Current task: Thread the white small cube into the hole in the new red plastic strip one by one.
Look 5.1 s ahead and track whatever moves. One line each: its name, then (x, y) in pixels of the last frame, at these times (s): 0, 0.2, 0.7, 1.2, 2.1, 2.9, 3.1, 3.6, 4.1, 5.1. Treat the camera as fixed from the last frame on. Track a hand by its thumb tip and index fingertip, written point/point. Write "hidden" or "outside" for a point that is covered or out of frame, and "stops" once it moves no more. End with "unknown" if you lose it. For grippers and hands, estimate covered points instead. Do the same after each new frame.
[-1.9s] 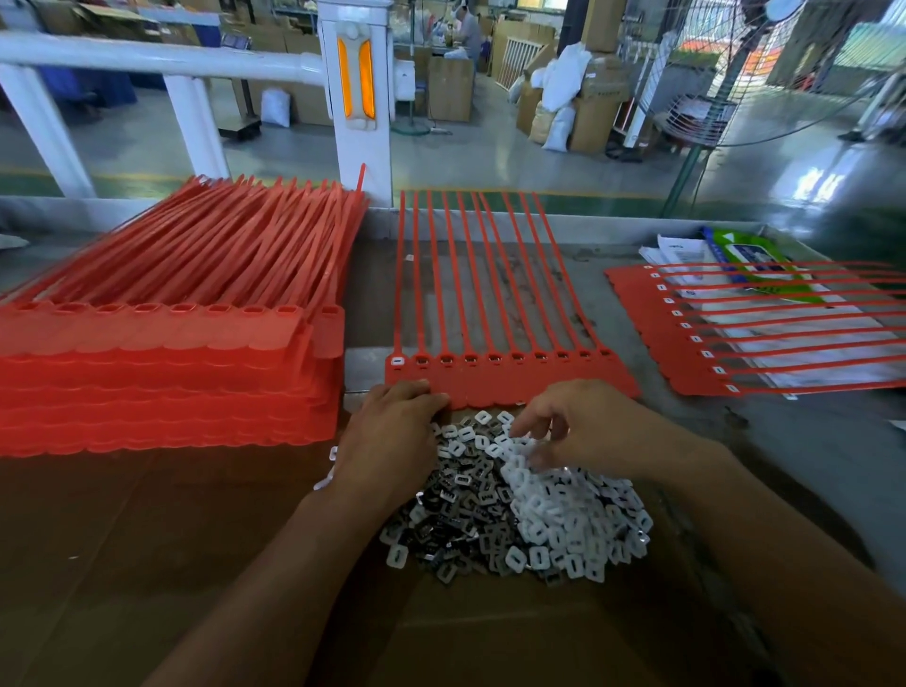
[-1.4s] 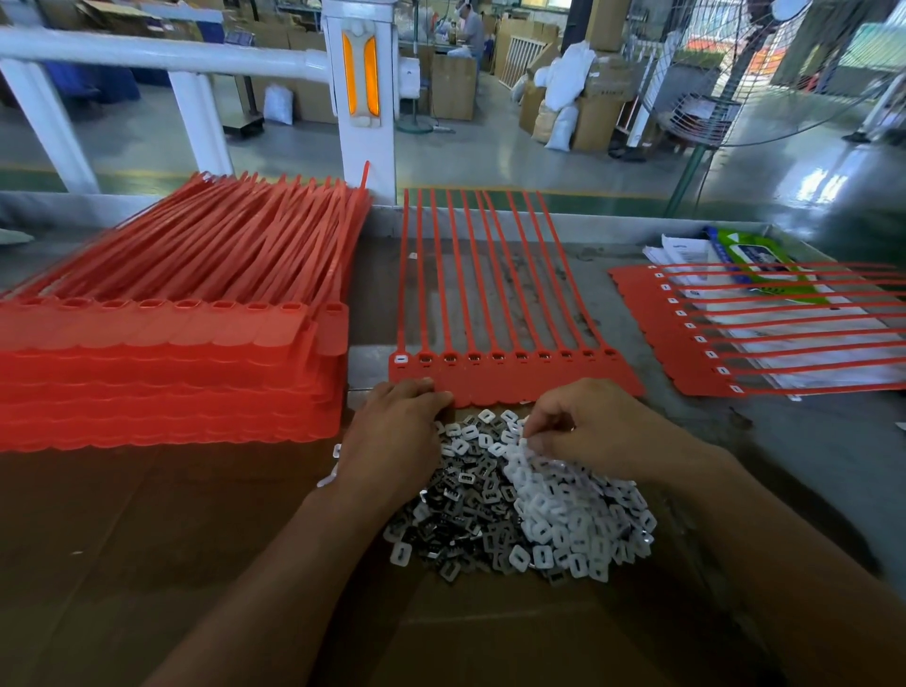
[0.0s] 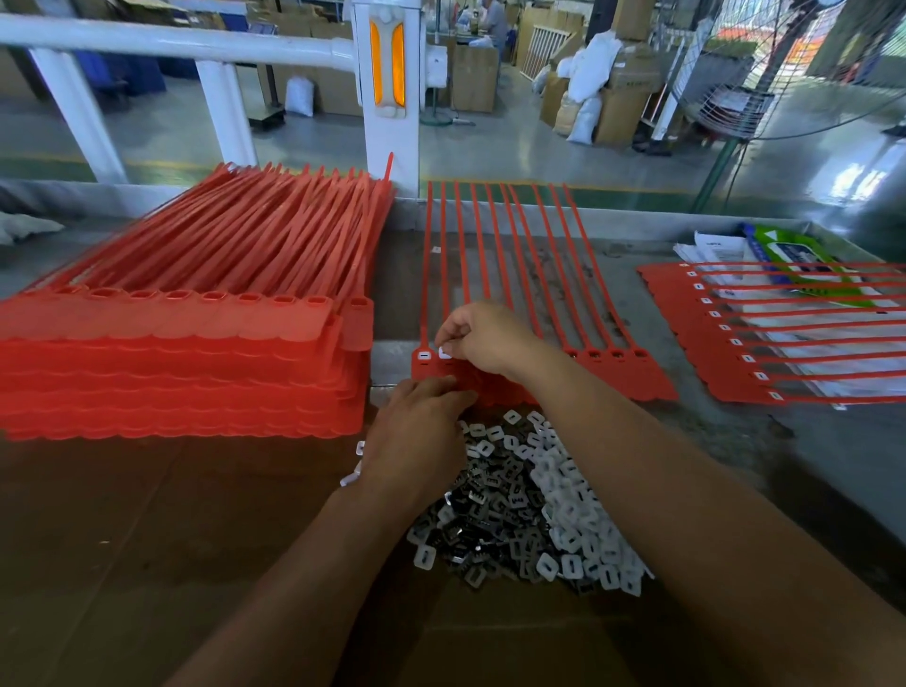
small white plastic insert: hidden hidden hidden hidden (535, 418) (533, 424) (541, 411) (519, 370) (474, 350) (473, 355)
right hand: (440, 345)/(432, 345) (442, 345)/(434, 346) (442, 350)/(434, 344) (441, 345)/(447, 329) (533, 422)/(523, 409) (527, 429)/(529, 422) (529, 411)/(538, 407) (510, 367)/(507, 364) (469, 342)/(465, 343) (465, 351)/(464, 343)

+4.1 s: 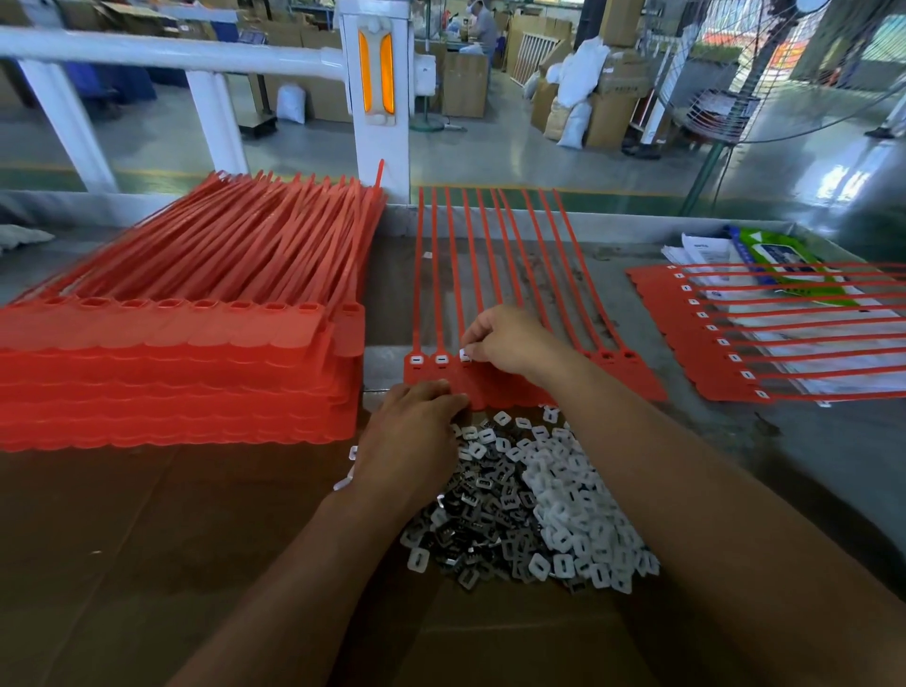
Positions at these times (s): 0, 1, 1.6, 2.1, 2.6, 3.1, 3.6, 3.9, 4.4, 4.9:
small white plastic insert: hidden hidden hidden hidden (548, 419) (537, 423) (541, 415) (535, 383) (520, 348) (492, 355)
right hand: (460, 346)/(457, 347) (457, 355)/(456, 347) (459, 351)/(463, 340) (516, 383)/(509, 376) (535, 426)/(524, 411) (527, 425)/(523, 418) (532, 400)/(527, 409) (529, 377)/(521, 378) (516, 343)/(510, 341) (490, 345)/(485, 339)

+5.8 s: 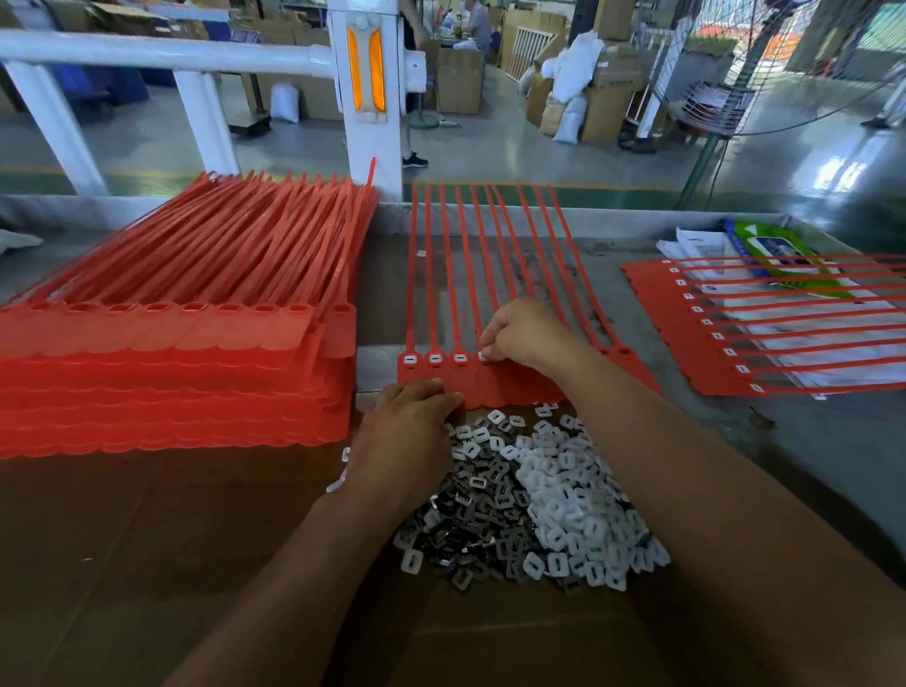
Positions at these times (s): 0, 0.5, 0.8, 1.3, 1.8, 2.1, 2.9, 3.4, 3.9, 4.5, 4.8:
small white plastic insert: hidden hidden (543, 413) (540, 410) (536, 397) (530, 370) (511, 343) (510, 353) stops
right hand: (482, 353)/(477, 344) (475, 349)/(477, 344) (513, 354)/(511, 351) (542, 415)/(527, 402) (534, 391)/(530, 399) (530, 378)/(534, 375) (507, 338)/(504, 334) (506, 351)/(504, 342) (512, 352)/(505, 342) (524, 360)/(514, 349) (553, 405)/(538, 397)

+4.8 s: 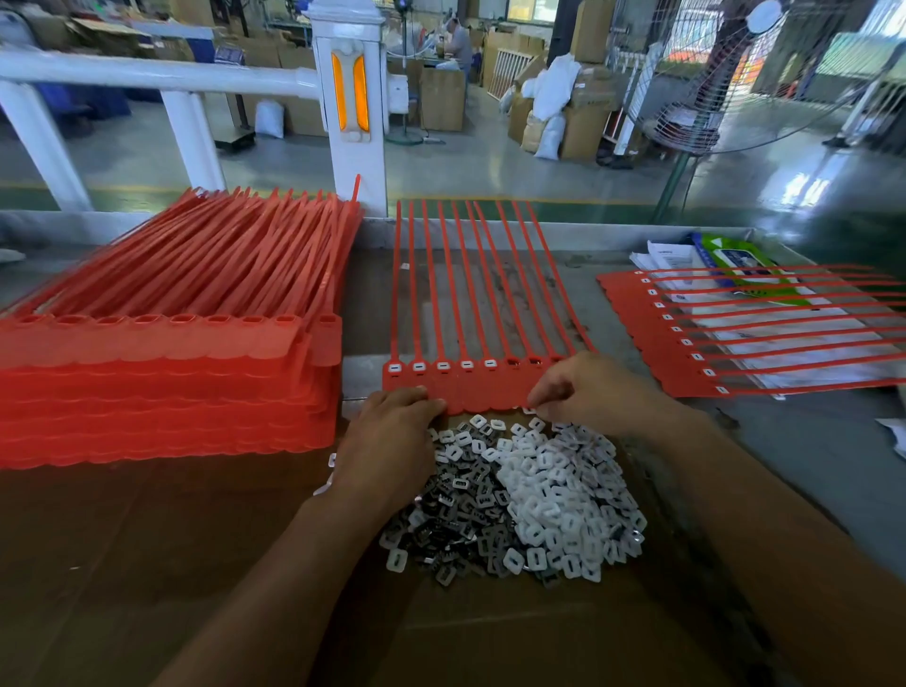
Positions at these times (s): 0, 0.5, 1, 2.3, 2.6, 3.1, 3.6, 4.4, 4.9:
small white plastic insert: (537, 424) (537, 424) (533, 392) (512, 361) stops
small white plastic insert: hidden hidden hidden hidden hidden hidden hidden (524, 413) (542, 353)
right hand: (531, 410)/(517, 402) (533, 427)/(532, 422) (528, 388)/(527, 385) (515, 356)/(506, 348) (512, 357)/(506, 347) (503, 360)/(508, 346) (508, 410)/(504, 408) (517, 416)/(523, 409) (537, 347)/(534, 345)

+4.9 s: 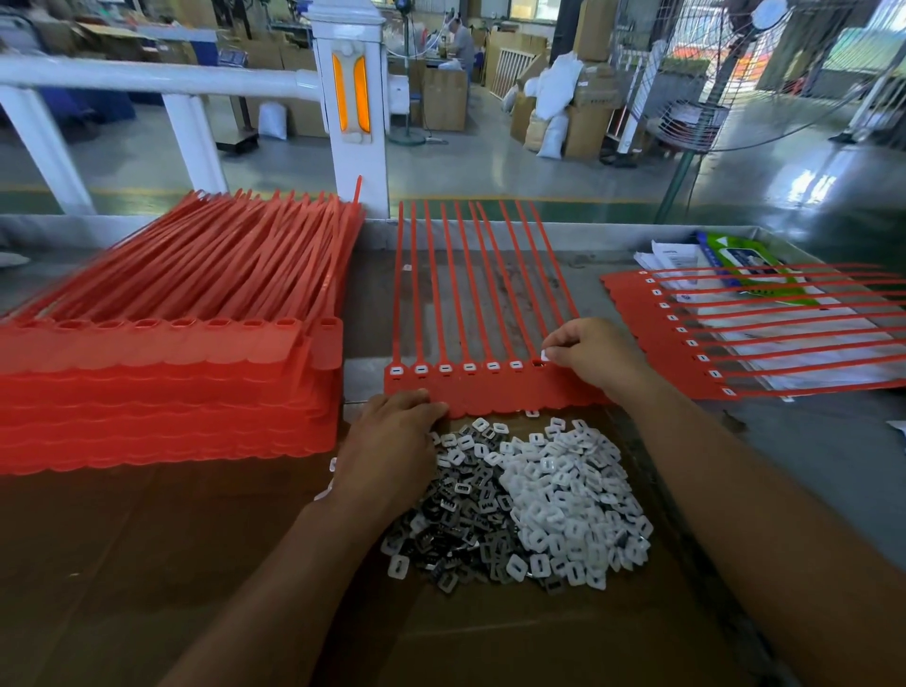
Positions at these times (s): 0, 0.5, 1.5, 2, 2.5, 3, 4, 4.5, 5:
small white plastic insert: hidden hidden hidden hidden (552, 420) (558, 395) (561, 360) stops
right hand: (541, 348)/(537, 347) (533, 358)/(529, 354) (533, 362)/(528, 350) (537, 351)/(534, 348) (540, 425)/(544, 423) (550, 385)/(553, 389) (552, 356)/(553, 359) (549, 360)/(553, 346) (557, 353)/(553, 346)

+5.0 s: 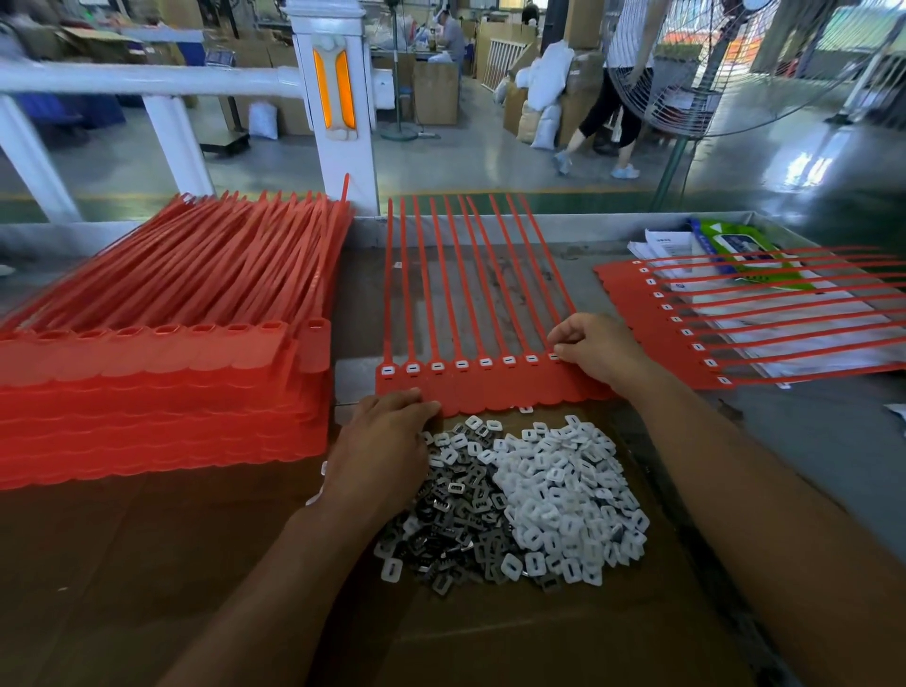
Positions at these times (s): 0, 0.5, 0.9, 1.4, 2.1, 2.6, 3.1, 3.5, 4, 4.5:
small white plastic insert: hidden (572, 420) (568, 418) (568, 402) (577, 354) stops
right hand: (550, 347)/(546, 340) (558, 396)/(556, 395) (558, 415)/(558, 415) (560, 399)/(559, 399) (571, 348)/(564, 345) (572, 348)/(564, 343) (568, 351)/(564, 335) (570, 348)/(567, 335) (581, 423)/(575, 413) (583, 434)/(590, 423)

